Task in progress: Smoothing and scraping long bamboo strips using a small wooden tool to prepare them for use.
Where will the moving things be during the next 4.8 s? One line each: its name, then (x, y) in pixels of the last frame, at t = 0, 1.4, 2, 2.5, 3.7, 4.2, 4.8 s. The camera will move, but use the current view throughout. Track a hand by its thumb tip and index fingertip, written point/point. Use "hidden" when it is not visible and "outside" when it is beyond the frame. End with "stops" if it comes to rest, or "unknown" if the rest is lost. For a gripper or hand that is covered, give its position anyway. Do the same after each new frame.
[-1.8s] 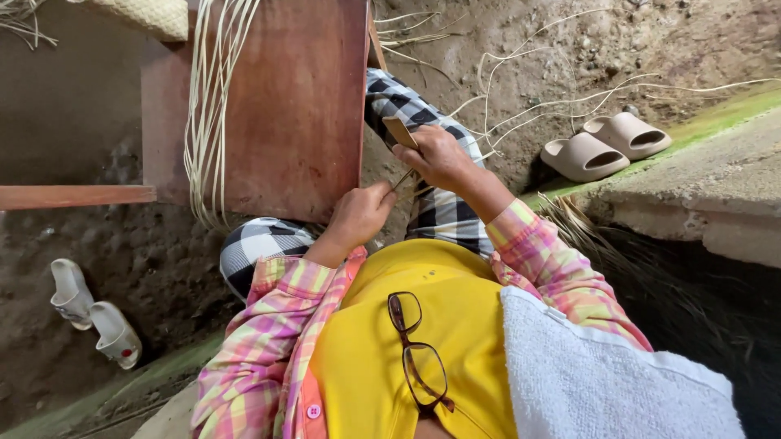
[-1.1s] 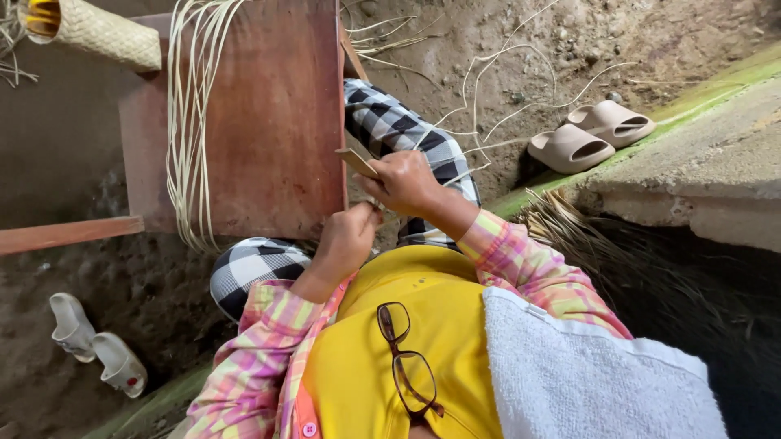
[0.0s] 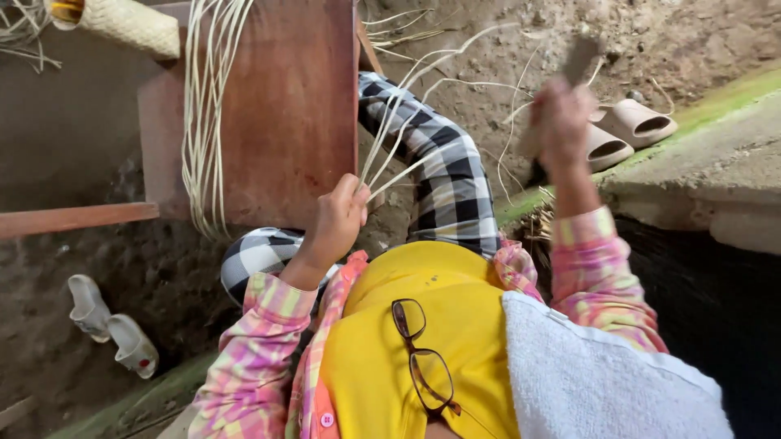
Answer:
flat wooden scraping tool: (559, 95) (640, 65) (390, 193) (505, 111) (590, 33) (373, 180) (400, 174)
small bunch of long bamboo strips: (409, 116) (430, 140) (463, 169) (431, 192) (412, 165) (437, 153) (435, 144)
left hand: (367, 195)/(362, 205) (331, 201)/(338, 192) (376, 225)/(378, 214) (329, 250)/(333, 247) (351, 253)/(351, 265) (360, 237)/(364, 235) (373, 228)/(364, 239)
right hand: (557, 83)/(543, 103) (623, 45)/(613, 55) (371, 205)/(396, 213) (490, 110)/(495, 124) (567, 25)/(557, 45) (367, 192)/(385, 198) (388, 186)/(392, 196)

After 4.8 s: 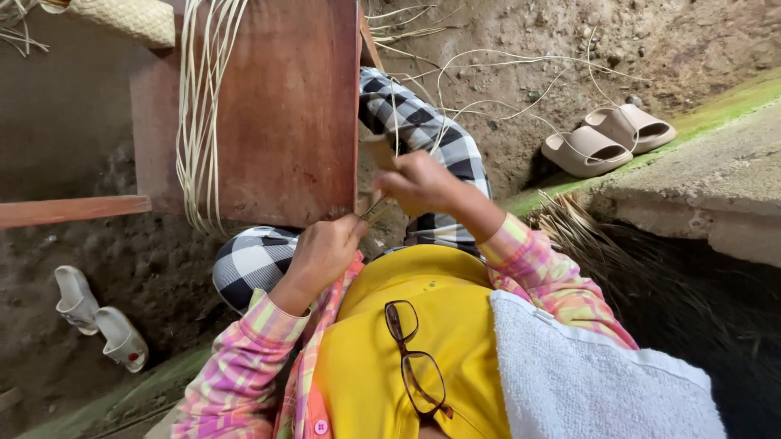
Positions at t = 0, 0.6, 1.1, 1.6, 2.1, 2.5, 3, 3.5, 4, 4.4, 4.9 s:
flat wooden scraping tool: (393, 171) (447, 79) (501, 101) (378, 124) (591, 60) (500, 80) (349, 128) (573, 29) (618, 44) (346, 163) (400, 73)
small bunch of long bamboo strips: (427, 140) (409, 167) (402, 144) (414, 129) (422, 179) (405, 153) (396, 126) (394, 177) (351, 137) (383, 133) (386, 154)
left hand: (366, 226)/(357, 237) (356, 249)/(343, 259) (324, 204)/(329, 185) (327, 217)/(330, 202) (277, 288)/(270, 294) (336, 219)/(314, 235) (357, 232)/(341, 242) (307, 293)/(296, 304) (291, 232)/(299, 227) (327, 225)/(327, 217) (341, 255)/(328, 268)
right hand: (380, 183)/(385, 193) (443, 71)/(449, 75) (485, 100)/(473, 116) (377, 139)/(393, 142) (586, 69)/(583, 81) (473, 90)/(468, 99) (356, 141)/(367, 147) (560, 29)/(553, 47) (605, 44)/(590, 47) (346, 186)/(345, 193) (396, 91)/(407, 95)

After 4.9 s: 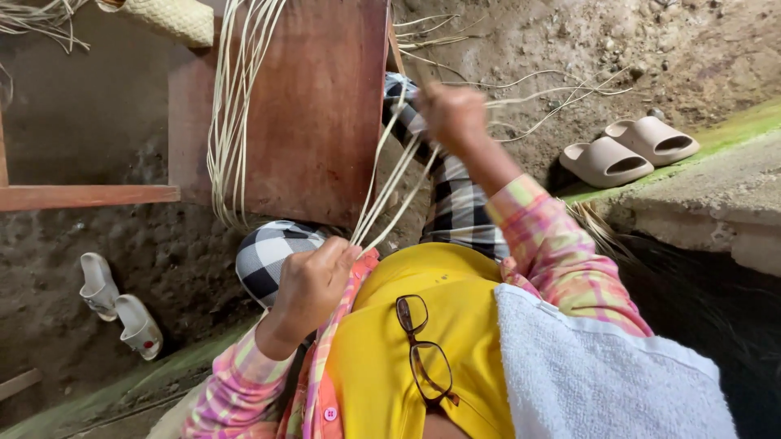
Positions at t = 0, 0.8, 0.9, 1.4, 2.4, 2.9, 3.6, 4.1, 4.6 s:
flat wooden scraping tool: (426, 83) (377, 150) (369, 158) (404, 110) (420, 168) (431, 108) (616, 64) (543, 96) (361, 161)
small bunch of long bamboo strips: (409, 159) (404, 119) (396, 118) (403, 152) (442, 131) (415, 162) (446, 212) (417, 119) (414, 135)
left hand: (362, 251)/(348, 264) (356, 198)/(349, 219) (353, 197)/(348, 225) (361, 224)/(363, 244) (366, 200)/(371, 188) (355, 220)/(360, 208) (301, 344)/(310, 335) (339, 193)/(330, 199) (347, 214)/(350, 234)
right hand: (421, 100)/(431, 104) (374, 172)/(373, 189) (365, 176)/(371, 188) (406, 127)/(414, 126) (402, 167)/(409, 186) (426, 118)/(444, 130) (611, 68)/(619, 60) (533, 89)/(514, 101) (359, 179)/(372, 184)

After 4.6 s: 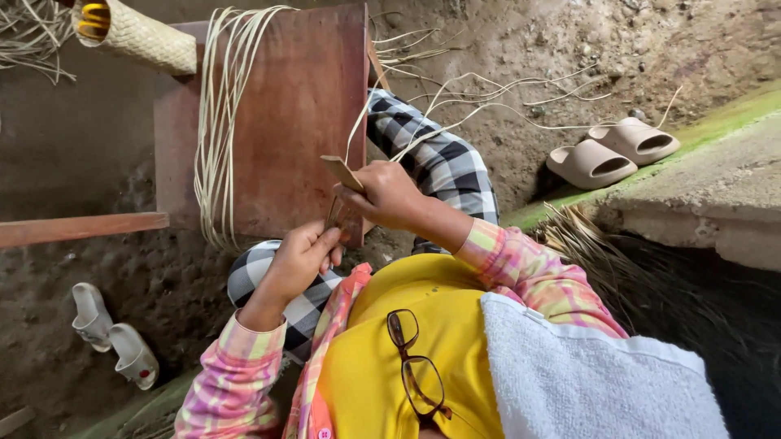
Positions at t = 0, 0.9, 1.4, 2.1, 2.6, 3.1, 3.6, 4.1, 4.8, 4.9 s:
flat wooden scraping tool: (345, 176) (546, 72) (364, 151) (455, 123) (344, 144) (456, 55) (438, 120) (359, 177) (357, 114) (379, 93)
small bunch of long bamboo strips: (397, 146) (401, 154) (418, 151) (412, 167) (407, 143) (410, 159) (417, 152) (424, 144) (363, 169) (366, 166)
left hand: (335, 228)/(339, 248) (322, 236)/(323, 210) (335, 236)/(339, 219) (334, 231)/(327, 236) (335, 240)/(334, 243) (309, 310)/(321, 313) (360, 212)/(359, 226) (373, 220)/(351, 267) (310, 285)/(333, 285) (274, 316)/(299, 314)
right hand: (345, 194)/(358, 198) (523, 68)/(517, 75) (363, 168)/(388, 181) (450, 129)/(429, 123) (347, 157)/(360, 165) (454, 56)/(459, 75) (416, 119)/(425, 130) (357, 196)/(372, 201) (356, 125)/(363, 143) (373, 100)/(378, 123)

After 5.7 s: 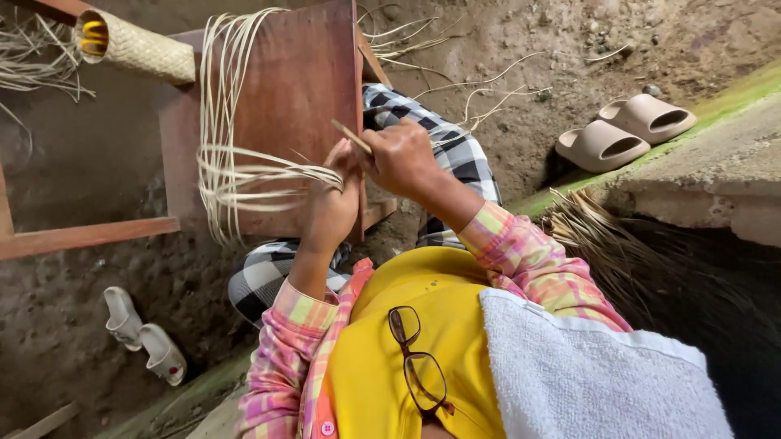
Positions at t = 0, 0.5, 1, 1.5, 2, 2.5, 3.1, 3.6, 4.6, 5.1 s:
flat wooden scraping tool: (355, 139) (370, 137) (376, 131) (382, 126) (407, 148) (470, 115) (452, 127) (446, 147) (390, 165) (400, 108)
small bunch of long bamboo strips: (323, 176) (334, 185) (349, 187) (360, 194) (355, 196) (356, 200) (359, 201) (367, 195) (355, 206) (321, 238)
left hand: (356, 166)/(353, 139) (369, 190)/(370, 197) (376, 185)/(379, 198) (391, 188)/(392, 207) (392, 188)/(394, 206) (389, 194)/(391, 208) (392, 196)/(393, 202) (399, 193)/(397, 200) (384, 199)/(387, 209) (363, 223)/(365, 237)
right hand: (363, 148)/(374, 152) (377, 147)/(390, 149) unknown

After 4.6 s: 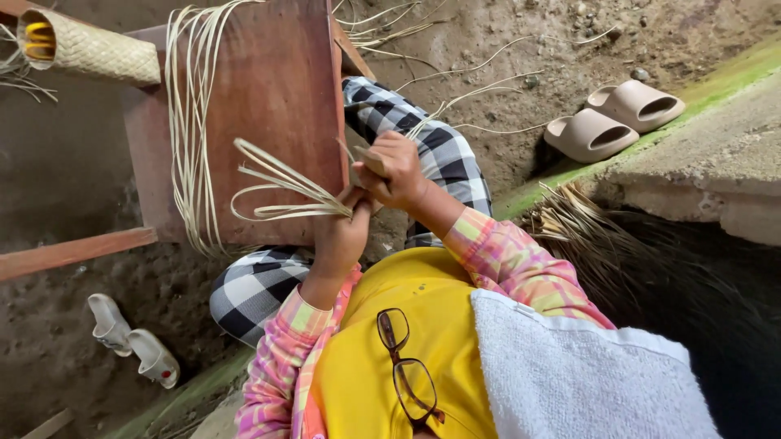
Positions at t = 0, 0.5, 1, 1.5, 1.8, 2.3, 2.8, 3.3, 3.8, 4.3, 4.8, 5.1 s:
flat wooden scraping tool: (373, 165) (381, 104) (452, 61) (522, 37) (382, 155) (335, 140) outside (363, 142) (341, 150) (374, 88) outside (408, 121)
small bunch of long bamboo strips: (339, 207) (306, 242) (277, 332) (290, 273) (293, 265) (308, 268) (251, 243) (306, 219) (321, 226) (299, 277) (298, 204) (321, 196)
left hand: (370, 199)/(373, 209) (348, 225)/(351, 240) (315, 311)/(317, 315) (290, 255)/(298, 251) (314, 237)/(318, 236) (303, 246)/(310, 251) (282, 221)/(283, 228) (348, 197)/(344, 214) (362, 209)/(356, 221) (337, 255)/(338, 269) (329, 198)/(336, 202) (360, 185)/(366, 199)
right hand: (355, 161)/(369, 173) (365, 104)/(374, 120) (443, 57)/(446, 85) (508, 40)/(495, 50) (368, 167)/(372, 195) (343, 170)/(364, 171) (568, 4)/(560, 23) (352, 157)/(345, 178) (342, 172)/(358, 193) (376, 113)/(386, 117) outside (399, 135)/(389, 149)

